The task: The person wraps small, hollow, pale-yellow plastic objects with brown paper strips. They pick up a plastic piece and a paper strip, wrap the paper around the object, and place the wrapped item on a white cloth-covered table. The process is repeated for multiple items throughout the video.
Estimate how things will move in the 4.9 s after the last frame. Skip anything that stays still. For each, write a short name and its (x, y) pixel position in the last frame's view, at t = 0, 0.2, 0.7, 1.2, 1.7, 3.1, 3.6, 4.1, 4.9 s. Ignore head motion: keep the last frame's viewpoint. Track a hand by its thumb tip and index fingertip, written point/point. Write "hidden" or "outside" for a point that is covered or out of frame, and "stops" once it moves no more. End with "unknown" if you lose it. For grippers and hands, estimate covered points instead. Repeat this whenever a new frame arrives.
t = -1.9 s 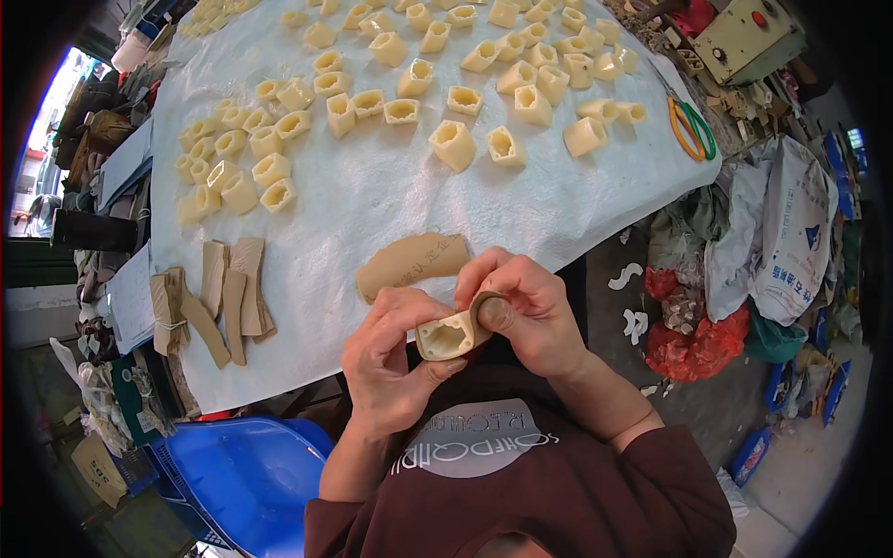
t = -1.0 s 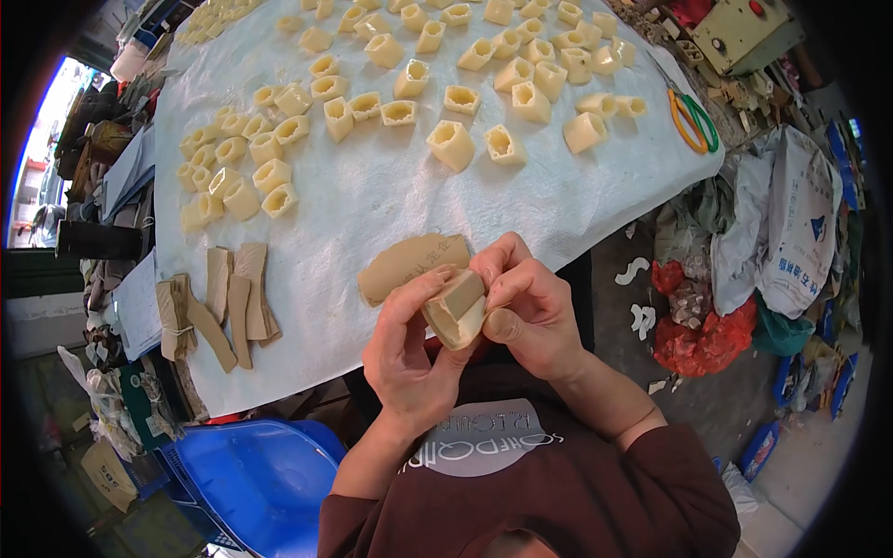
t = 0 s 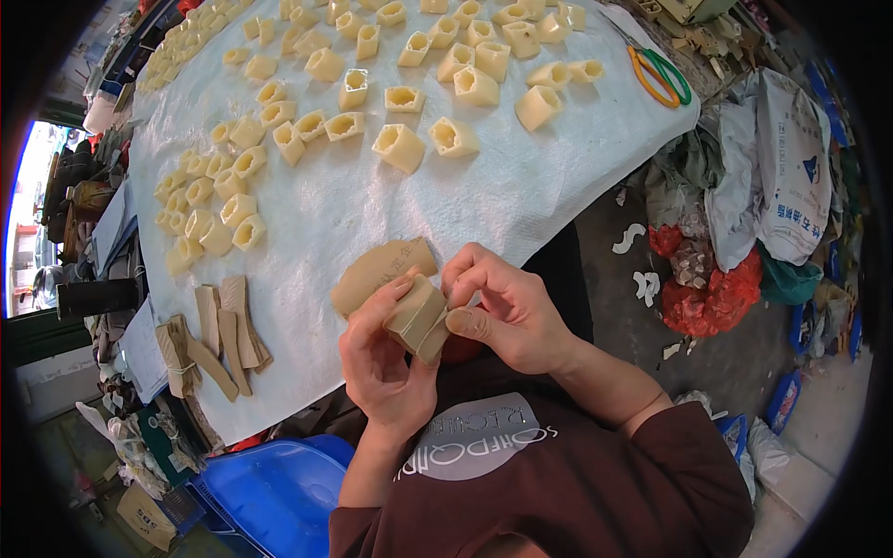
hollow pale-yellow plastic piece: (417, 317) (426, 317) (432, 326) (451, 329) (432, 314) (437, 321) (428, 325) (436, 318) (448, 327)
brown paper strip: (420, 317) (429, 319) (433, 329) (453, 332) (433, 317) (432, 323) (424, 326) (436, 321) (448, 329)
left hand: (447, 330)/(404, 306) (449, 329)/(414, 306) (471, 345)/(412, 312) (478, 339)/(427, 323) (461, 313)/(414, 310) (455, 355)/(415, 291) (436, 362)/(408, 295) (465, 334)/(424, 305) (445, 378)/(440, 281)
right hand: (449, 327)/(457, 309) (447, 317)/(461, 313) (460, 306)/(434, 271) (464, 286)/(427, 264) (457, 301)/(428, 278) (473, 327)/(451, 288) (470, 319)/(432, 263) (461, 323)/(434, 267) (478, 354)/(420, 270)

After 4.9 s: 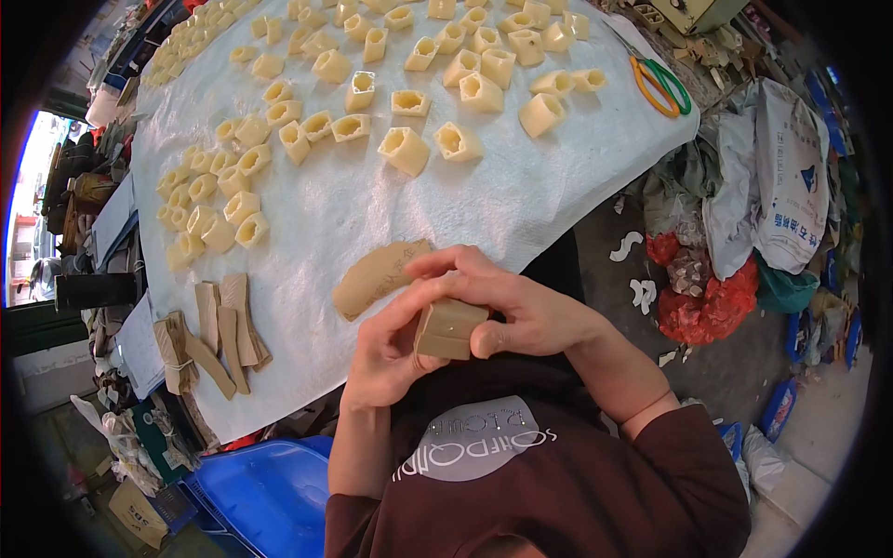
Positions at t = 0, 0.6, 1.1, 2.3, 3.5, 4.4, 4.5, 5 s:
hollow pale-yellow plastic piece: (449, 329) (436, 314) (425, 321) (432, 321) (428, 321) (411, 330) (413, 330) (428, 282)
brown paper strip: (449, 331) (435, 304) (424, 313) (429, 310) (425, 309) (408, 317) (409, 318) (438, 280)
left hand: (445, 379)/(442, 284) (436, 352)/(449, 277) (426, 339)/(446, 296) (431, 345)/(430, 262) (373, 292)/(423, 264) (319, 324)/(402, 261) (321, 325)/(403, 262) (404, 327)/(376, 255)
right hand: (479, 356)/(423, 272) (444, 335)/(418, 289) (451, 326)/(423, 298) (439, 344)/(431, 287) (453, 329)/(431, 305) (444, 370)/(418, 304) (442, 366)/(417, 308) (431, 326)/(428, 261)

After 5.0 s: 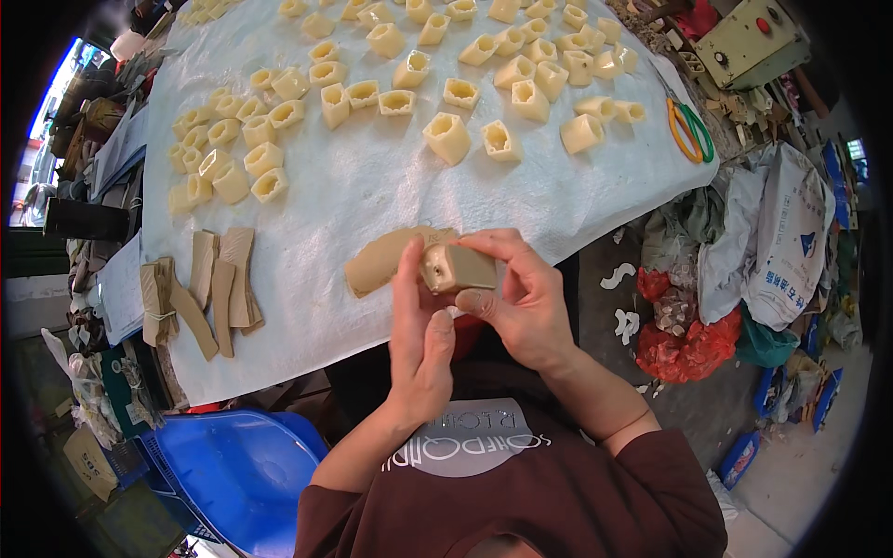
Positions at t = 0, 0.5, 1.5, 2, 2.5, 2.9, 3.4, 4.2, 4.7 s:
hollow pale-yellow plastic piece: (458, 268) (448, 285) (441, 298) (436, 291) (447, 289) (439, 319) (446, 345) (454, 341) (444, 329)
brown paper strip: (469, 268) (454, 288) (440, 286) (436, 280) (432, 290) (435, 315) (443, 333) (451, 332) (448, 319)
left hand: (434, 308)/(406, 232) (402, 296)/(438, 250) (419, 302)/(446, 261) (419, 297)/(431, 269) (439, 306)/(437, 264) (427, 327)/(439, 289) (430, 344)/(453, 303) (443, 338)/(461, 305) (415, 294)/(452, 278)
right hand: (452, 313)/(459, 247) (467, 327)/(454, 262) (465, 307)/(445, 278) (459, 307)/(449, 269) (454, 307)/(452, 268) (459, 296)/(440, 275) (435, 296)/(419, 339) (460, 318)/(423, 327) (472, 309)/(411, 299)

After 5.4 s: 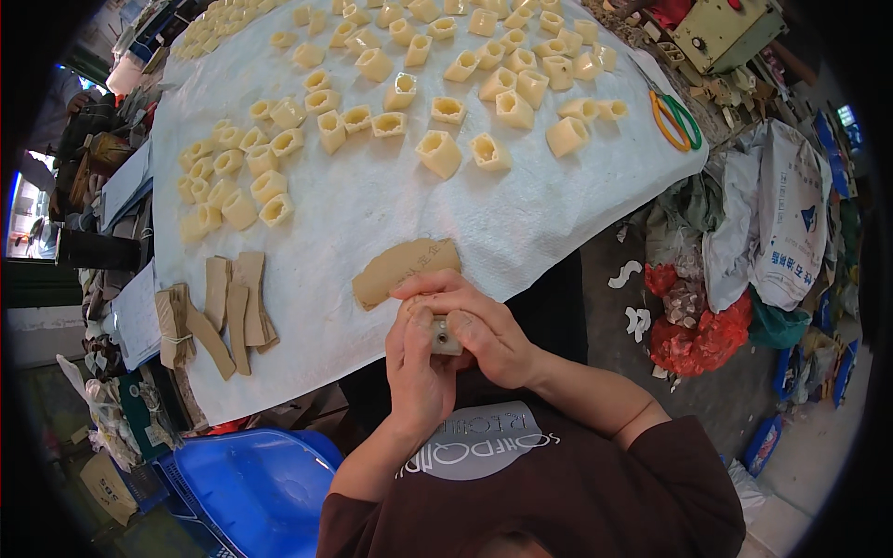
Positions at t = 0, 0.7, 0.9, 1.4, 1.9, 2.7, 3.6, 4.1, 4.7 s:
hollow pale-yellow plastic piece: (444, 335) (422, 336) (324, 377) hidden hidden hidden hidden hidden hidden
brown paper strip: (444, 329) (421, 330) (324, 374) hidden hidden hidden hidden hidden hidden
brown paper strip: (405, 268) (405, 268) (405, 268) (382, 281) (379, 282) (383, 281) (385, 282) (536, 170) (552, 225)
left hand: (407, 310)/(439, 287) (386, 324)/(422, 297) (298, 380)/(312, 357) (335, 453)/(328, 447) (269, 384)/(254, 371) (361, 324)/(337, 274) (368, 324)/(349, 282) (400, 317)/(404, 283) (286, 232)/(267, 206)
right hand: (459, 318)/(414, 307) (432, 334)/(395, 315) (422, 320)/(415, 295) (413, 290)/(400, 276) (412, 299)/(409, 286) (410, 299)/(400, 280) (405, 280)/(401, 273) (560, 166)/(554, 148) (554, 221)/(558, 215)

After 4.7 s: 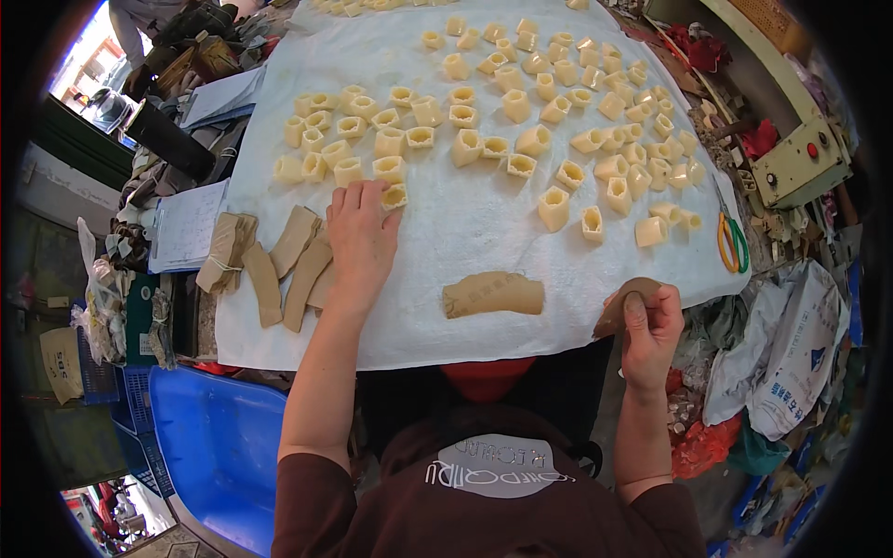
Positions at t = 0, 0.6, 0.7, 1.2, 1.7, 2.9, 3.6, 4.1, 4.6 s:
brown paper strip: (627, 300) (619, 304) (616, 308) (541, 354) (530, 368) (539, 355) (544, 353) (544, 344) (568, 338)
hollow pale-yellow plastic piece: (393, 197) (413, 235) (416, 234) (489, 339) (481, 368) (501, 365) (508, 361) (504, 351) (508, 350)
hollow pale-yellow plastic piece: (389, 170) (390, 190) stops
left hand: (390, 216)/(386, 185) (408, 253)/(411, 225) (408, 252)/(414, 224) (487, 358)/(490, 316) (487, 392)/(492, 346) (499, 386)/(508, 344) (505, 385)/(517, 336) (509, 372)/(515, 328) (513, 375)/(506, 350)
right hand: (633, 297)/(635, 294) (626, 301)/(627, 296) (620, 307)/(624, 299) (533, 366)/(538, 349) (521, 376)/(527, 365) (528, 359)/(536, 340) (530, 371)/(533, 345) (532, 376)/(556, 309) (529, 386)/(523, 334)

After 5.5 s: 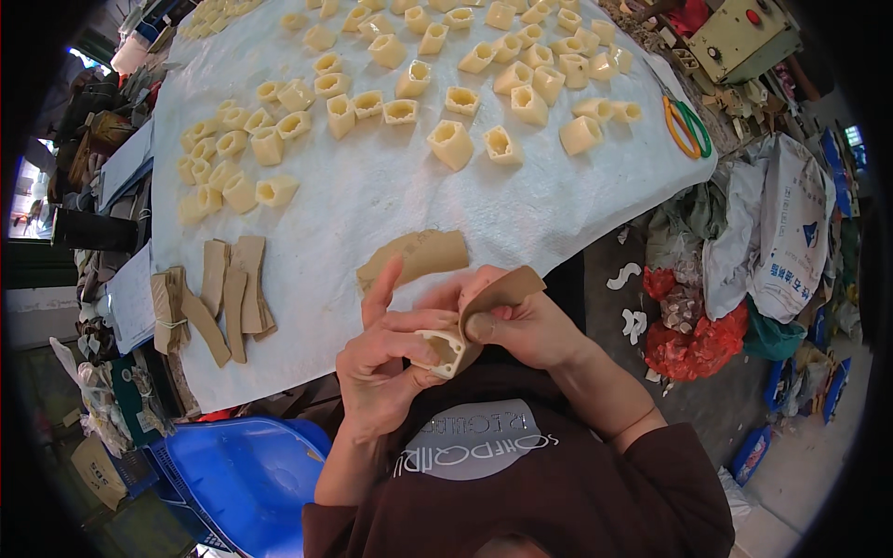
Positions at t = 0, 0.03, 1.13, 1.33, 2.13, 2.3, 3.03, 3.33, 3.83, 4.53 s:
brown paper strip: (491, 299) (493, 300) (471, 298) (475, 306) (467, 297) (468, 303) (448, 305) (453, 321) (457, 328) (456, 328)
hollow pale-yellow plastic piece: (442, 352) (444, 353) (433, 311) (435, 326) (437, 297) (442, 303) (435, 306) (439, 312) (435, 309) (447, 328)
left hand: (458, 381)/(434, 359) (460, 377)/(435, 355) (458, 336)/(409, 294) (454, 350)/(419, 310) (473, 320)/(419, 276) (471, 327)/(426, 277) (467, 332)/(427, 268) (465, 337)/(426, 275) (456, 333)/(420, 279) (476, 351)/(445, 292)
right hand: (468, 330)/(466, 320) (470, 331)/(467, 322) (468, 309)/(477, 290) (470, 308)/(475, 298) (468, 299)/(477, 290) (468, 309)/(482, 297) (450, 331)/(463, 310) (457, 329)/(466, 314) (458, 342)/(479, 332) (460, 352)/(476, 328)

